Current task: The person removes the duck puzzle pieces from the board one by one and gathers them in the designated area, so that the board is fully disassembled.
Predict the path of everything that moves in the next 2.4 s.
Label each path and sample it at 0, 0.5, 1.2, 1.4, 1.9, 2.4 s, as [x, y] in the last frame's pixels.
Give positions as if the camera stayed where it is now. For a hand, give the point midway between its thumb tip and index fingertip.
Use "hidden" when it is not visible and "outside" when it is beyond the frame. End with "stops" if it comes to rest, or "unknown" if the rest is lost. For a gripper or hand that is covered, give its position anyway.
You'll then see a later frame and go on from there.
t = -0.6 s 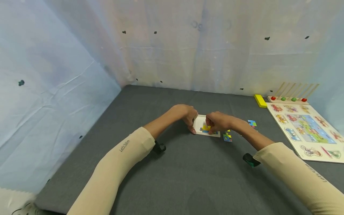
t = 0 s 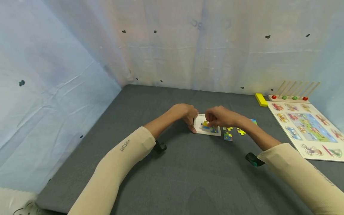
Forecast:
yellow and blue duck puzzle piece: [207, 125] [233, 130] [241, 140] stops
right hand: [206, 125] [233, 130] [242, 140] [242, 140] [227, 130] [212, 130]

